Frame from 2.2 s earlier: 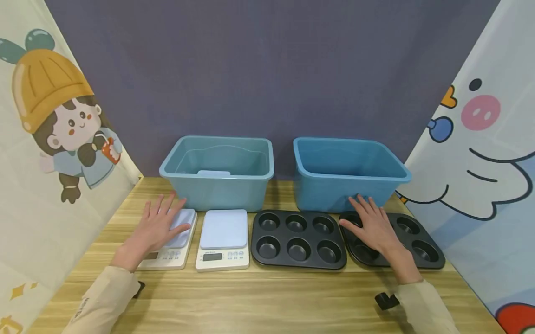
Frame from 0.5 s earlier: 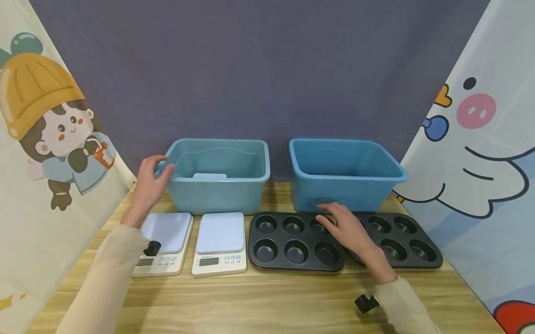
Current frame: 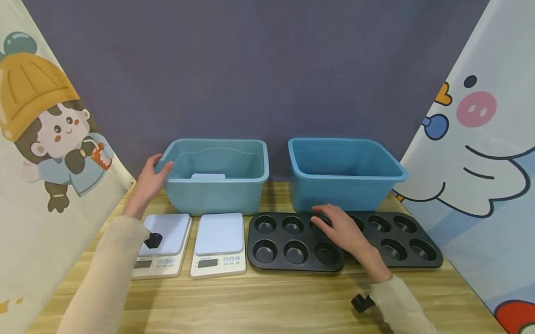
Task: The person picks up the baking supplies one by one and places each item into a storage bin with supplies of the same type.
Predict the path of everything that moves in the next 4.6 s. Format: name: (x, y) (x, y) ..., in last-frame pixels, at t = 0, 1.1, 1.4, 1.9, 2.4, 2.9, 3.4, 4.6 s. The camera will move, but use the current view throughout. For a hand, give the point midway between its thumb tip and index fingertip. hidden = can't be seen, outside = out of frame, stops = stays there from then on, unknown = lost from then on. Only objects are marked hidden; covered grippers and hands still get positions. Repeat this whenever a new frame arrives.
left hand: (164, 156) (154, 162) stops
right hand: (315, 216) (259, 211) (255, 209) (248, 208) (242, 210) (237, 214) (235, 217) (238, 213)

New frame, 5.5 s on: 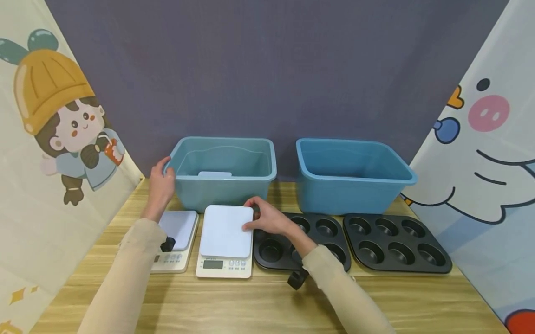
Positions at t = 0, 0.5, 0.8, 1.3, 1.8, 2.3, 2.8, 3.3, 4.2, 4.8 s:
white digital kitchen scale: (227, 240) (226, 239) (227, 235) (226, 226) (226, 205) (225, 183) (228, 163) (225, 153) (217, 140) (215, 143)
right hand: (245, 218) (243, 215) (243, 212) (244, 200) (246, 179) (247, 156) (250, 138) (246, 127) (237, 114) (232, 120)

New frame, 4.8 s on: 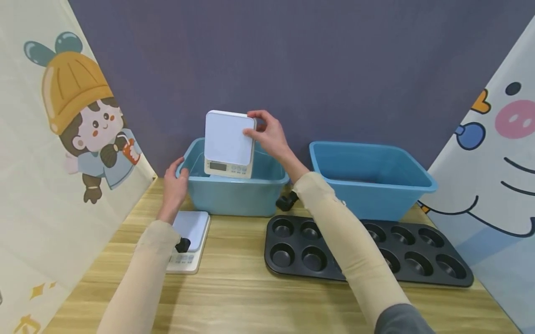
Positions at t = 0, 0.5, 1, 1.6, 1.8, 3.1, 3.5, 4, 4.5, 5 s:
white digital kitchen scale: (230, 145) (221, 162) (215, 168) (213, 169) (215, 169) (229, 173) stops
right hand: (247, 122) (235, 140) (227, 151) (226, 160) (229, 161) (232, 161) (232, 164) (229, 161) (227, 164) (217, 176)

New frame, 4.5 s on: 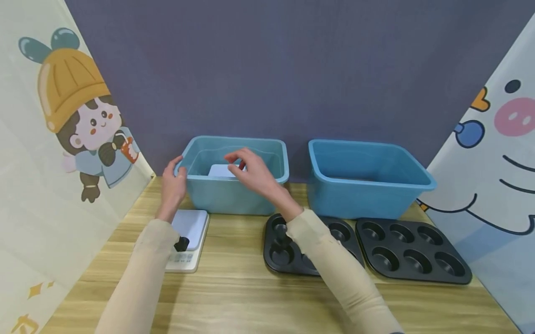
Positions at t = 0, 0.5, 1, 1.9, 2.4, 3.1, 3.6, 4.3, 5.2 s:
white digital kitchen scale: (184, 239) (184, 239) (184, 239) (184, 239) (184, 239) (184, 239) (187, 237) (195, 244) (208, 236)
right hand: (227, 163) (217, 174) (216, 184) (214, 201) (211, 209) (208, 214) (202, 220) (217, 229) (230, 218)

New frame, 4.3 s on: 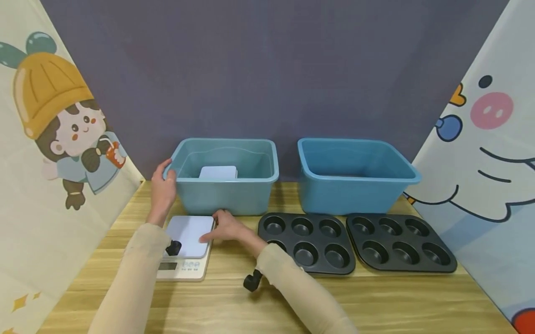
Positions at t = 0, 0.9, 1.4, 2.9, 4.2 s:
white digital kitchen scale: (186, 247) (198, 238) (211, 233) (216, 218) (219, 180)
right hand: (208, 231) (221, 219) (230, 214) (235, 202) (242, 162)

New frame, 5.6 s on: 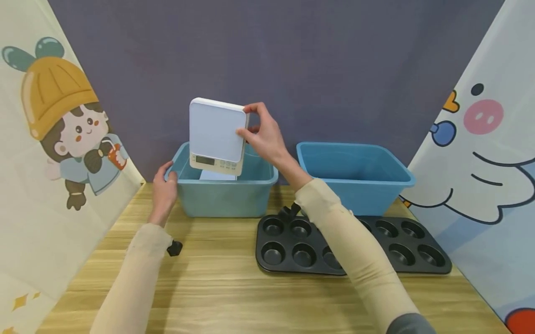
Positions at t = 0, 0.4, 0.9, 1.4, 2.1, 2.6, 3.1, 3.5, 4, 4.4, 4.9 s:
white digital kitchen scale: (218, 136) (217, 140) (217, 154) (208, 168) (213, 168) (214, 170) stops
right hand: (241, 119) (239, 123) (236, 137) (225, 151) (231, 154) (224, 159) (235, 153) (248, 152) (263, 150) (277, 149) (296, 148)

